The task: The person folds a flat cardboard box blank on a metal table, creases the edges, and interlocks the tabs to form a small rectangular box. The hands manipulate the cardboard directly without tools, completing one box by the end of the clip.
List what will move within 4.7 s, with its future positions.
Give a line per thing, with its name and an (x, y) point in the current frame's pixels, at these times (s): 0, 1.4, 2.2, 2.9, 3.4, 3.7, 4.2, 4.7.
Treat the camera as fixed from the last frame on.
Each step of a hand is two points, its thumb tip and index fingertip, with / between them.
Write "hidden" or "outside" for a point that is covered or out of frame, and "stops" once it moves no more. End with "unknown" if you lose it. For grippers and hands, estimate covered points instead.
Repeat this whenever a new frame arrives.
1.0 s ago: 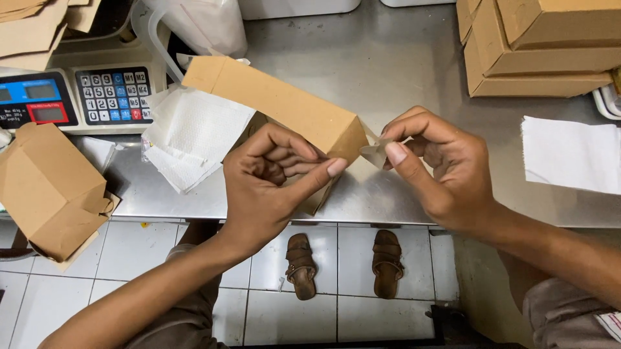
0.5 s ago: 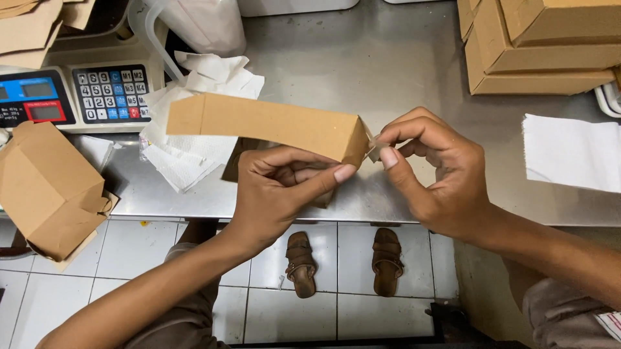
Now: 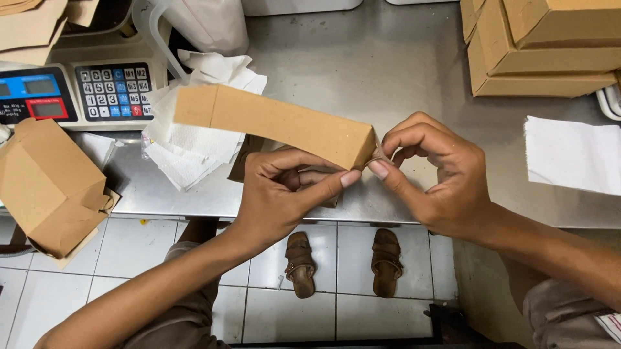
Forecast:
brown cardboard box with hinged lid: (283, 134) (284, 134) (286, 133) (296, 122) (336, 122) (348, 128) (345, 122) (391, 124)
left hand: (352, 179)/(348, 172) (352, 176)/(344, 171) (353, 176)/(351, 168) (356, 179)/(348, 169) (312, 152)/(296, 145) (267, 129)/(224, 110) (272, 135)/(255, 127) (315, 161)/(314, 153)
right hand: (374, 162)/(382, 156) (367, 171)/(371, 157) (364, 172)/(367, 157) (362, 181)/(386, 130) (397, 135)/(418, 81) (426, 117)/(425, 64) (373, 183)/(358, 169) (367, 175)/(352, 165)

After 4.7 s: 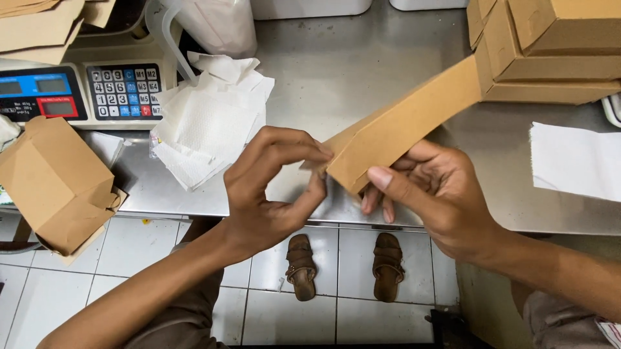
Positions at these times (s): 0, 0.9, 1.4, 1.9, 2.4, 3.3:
brown cardboard box with hinged lid: (398, 128) (406, 119) (407, 119) (409, 119) (411, 125) (343, 142)
left hand: (322, 163)/(321, 155) (343, 172)/(343, 159) (345, 172)/(346, 162) (349, 176)/(349, 162) (349, 182)/(349, 165) (272, 115)/(259, 118)
right hand: (373, 178)/(358, 168) (369, 174)/(375, 157) (368, 177)/(369, 162) (365, 180)/(372, 166) (364, 186)/(365, 183) (350, 223)/(323, 221)

